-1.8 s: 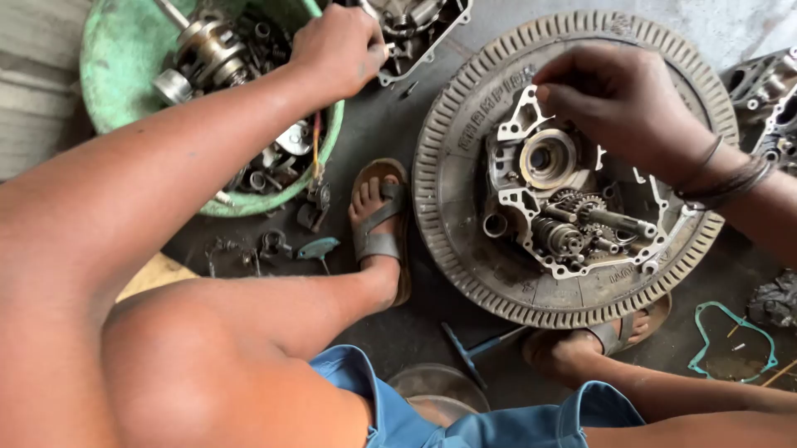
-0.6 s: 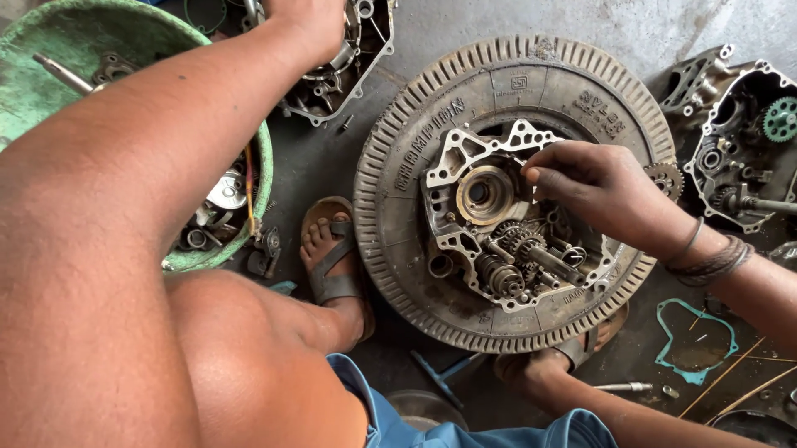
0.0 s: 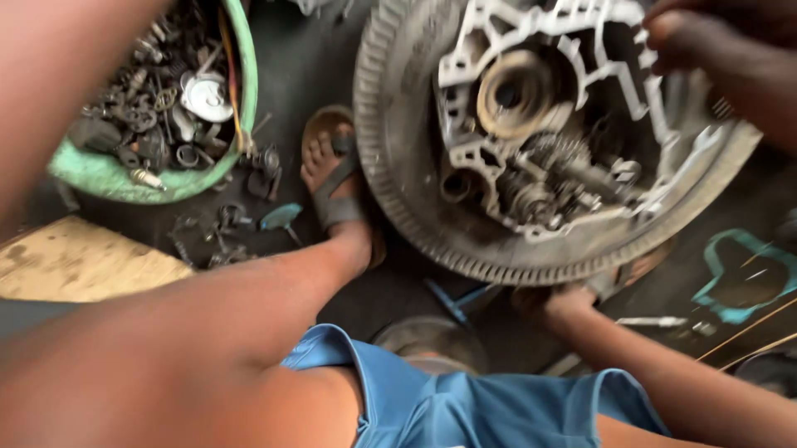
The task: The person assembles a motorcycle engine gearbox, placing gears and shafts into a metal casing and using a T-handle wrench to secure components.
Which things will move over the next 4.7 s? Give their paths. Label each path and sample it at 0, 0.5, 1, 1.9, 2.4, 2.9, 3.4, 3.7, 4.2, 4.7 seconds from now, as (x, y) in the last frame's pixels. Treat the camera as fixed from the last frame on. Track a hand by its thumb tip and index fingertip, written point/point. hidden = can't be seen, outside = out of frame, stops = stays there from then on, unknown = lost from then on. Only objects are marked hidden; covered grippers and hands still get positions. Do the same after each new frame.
round metal stool: (430, 352) (430, 352) (422, 377) (431, 370) (397, 387) stops
left hand: (369, 244)/(369, 231) (369, 260)/(368, 250) (368, 255)/(366, 246) (367, 292)/(364, 273) (347, 406)/(339, 359) (469, 241)/(466, 219) (487, 205)/(492, 203) (489, 214)/(477, 203) (476, 213)/(467, 201) (464, 211)/(451, 205)
right hand: (631, 125)/(614, 130) (604, 269)/(545, 249) (563, 299)/(531, 275) (671, 255)/(660, 235) (646, 359)/(641, 307) (582, 313)/(582, 288) (572, 282)/(595, 273) (558, 274)/(580, 266) (555, 277)/(573, 272) (680, 243)/(694, 242)

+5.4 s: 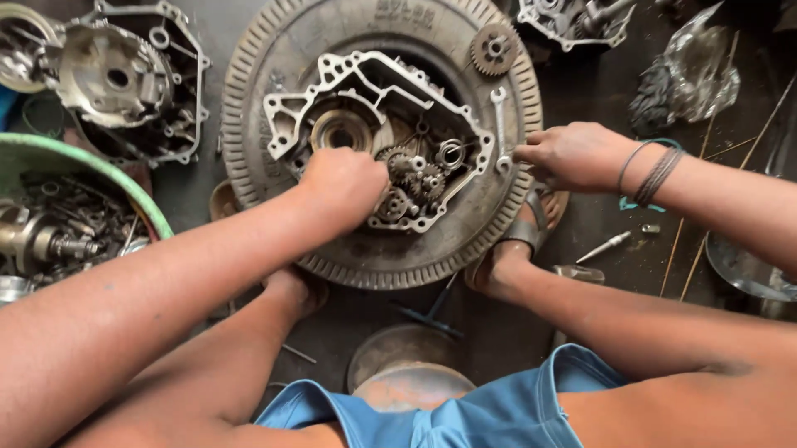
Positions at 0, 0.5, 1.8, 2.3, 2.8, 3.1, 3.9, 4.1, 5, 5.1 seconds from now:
blue T-handle wrench: (438, 302) (438, 302) (446, 186) (467, 42) (432, 84) (421, 43) (435, 92) outside (444, 35) outside
left hand: (372, 192)/(362, 194) (348, 207)/(348, 195) (324, 210)/(330, 199) (318, 205)/(320, 199) (301, 170)/(300, 164) (315, 180)/(316, 172) (313, 178)/(313, 174) (310, 180)/(312, 176) (318, 182)/(320, 177) (315, 185)/(315, 181)
right hand: (549, 188)/(518, 159) (519, 306)/(498, 298) (459, 234)/(436, 201) (533, 40)/(544, 57) (454, 84)/(468, 77) (480, 49)/(491, 45) (488, 73)/(480, 67) (471, 12)/(499, 19) (483, 33)/(517, 25) (480, 20)/(510, 27)

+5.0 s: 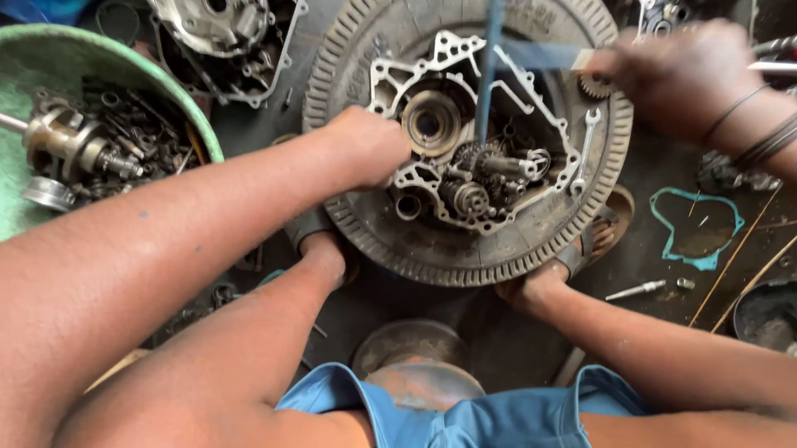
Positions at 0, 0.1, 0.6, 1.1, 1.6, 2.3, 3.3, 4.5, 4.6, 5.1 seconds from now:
blue T-handle wrench: (560, 57) (592, 10) (547, 75) (515, 115) (535, 90) (564, 49) (548, 69) (590, 45) (558, 72) (532, 111)
left hand: (381, 168)/(383, 164) (377, 170)/(377, 166) (376, 165)/(376, 161) (448, 146)/(442, 113) (472, 118)/(466, 108) (413, 117)/(423, 117) (410, 116)/(418, 120) (399, 118)/(412, 122) (404, 116)/(415, 121) (409, 117)/(416, 121)
right hand: (602, 67)/(637, 68) (607, 54)/(630, 69) (581, 89)/(615, 99) (548, 130)/(589, 120) (551, 109)/(591, 107) (588, 87)/(630, 106) (573, 95)/(617, 111) (614, 87)/(646, 102) (603, 93)/(639, 108) (574, 126)/(615, 127)

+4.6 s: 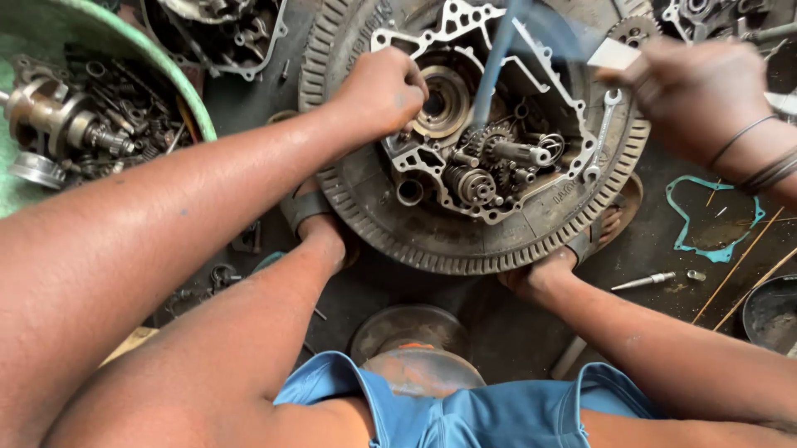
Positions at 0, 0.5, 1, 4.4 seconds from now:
blue T-handle wrench: (579, 44) (550, 88) (608, 17) hidden
short steel shift fork shaft: (463, 158) (463, 158) (463, 158) (481, 152)
left hand: (410, 92)/(422, 98) (416, 93)/(423, 97) (424, 97)/(430, 99) (466, 155)/(446, 152)
right hand: (627, 68)/(665, 84) (595, 104)/(639, 105) (630, 64)/(674, 74) unknown

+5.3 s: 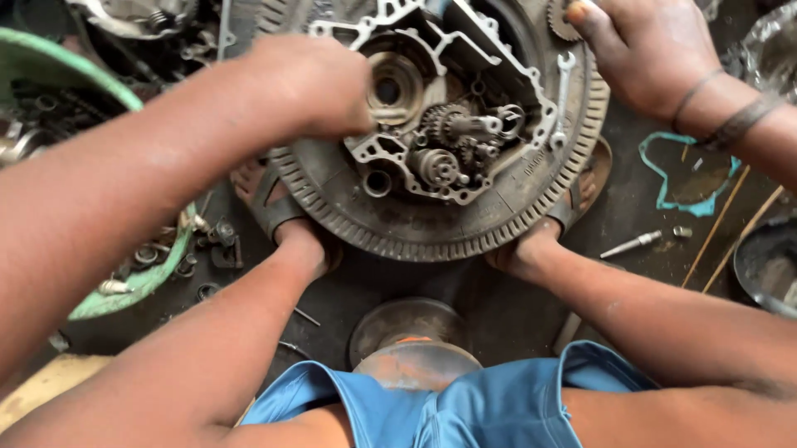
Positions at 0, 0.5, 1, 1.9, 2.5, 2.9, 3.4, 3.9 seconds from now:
blue T-handle wrench: (438, 6) outside outside outside outside outside outside (568, 40)
short steel shift fork shaft: (371, 124) (143, 51) hidden hidden hidden hidden hidden hidden
left hand: (390, 150)/(349, 144) (333, 240)/(313, 241) (336, 244)/(322, 245) (334, 245)/(323, 245) (331, 246)/(323, 245) (326, 250)/(320, 247) (324, 248)/(319, 244) (311, 148)/(310, 138)
right hand: (576, 15)/(601, 30) outside/(598, 29) (589, 1)/(610, 33) (566, 20)/(600, 40) (592, 36)/(629, 59) (592, 19)/(623, 40) (594, 29)/(619, 43) (622, 10)/(652, 49)

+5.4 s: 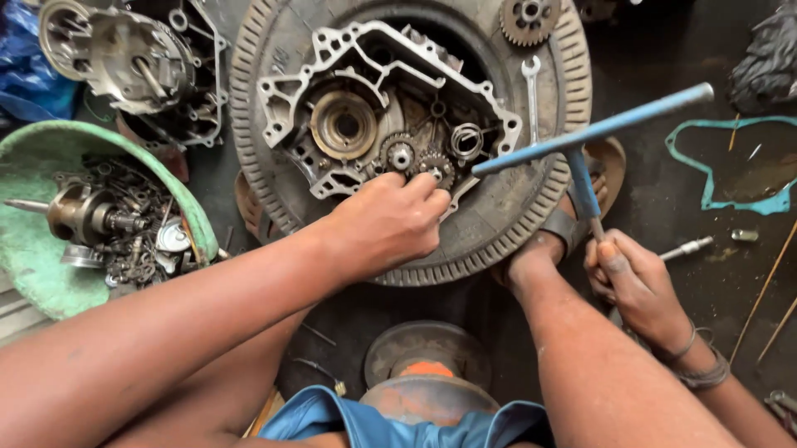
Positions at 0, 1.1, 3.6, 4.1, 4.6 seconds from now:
blue T-handle wrench: (585, 193) (549, 181) (575, 150) (579, 145) (558, 142)
left hand: (412, 231)/(401, 227) (405, 249)/(404, 244) unknown
right hand: (604, 245)/(592, 266) (550, 225)/(538, 243) (578, 201)/(563, 221) (580, 195)/(564, 216) (561, 199)/(548, 217)

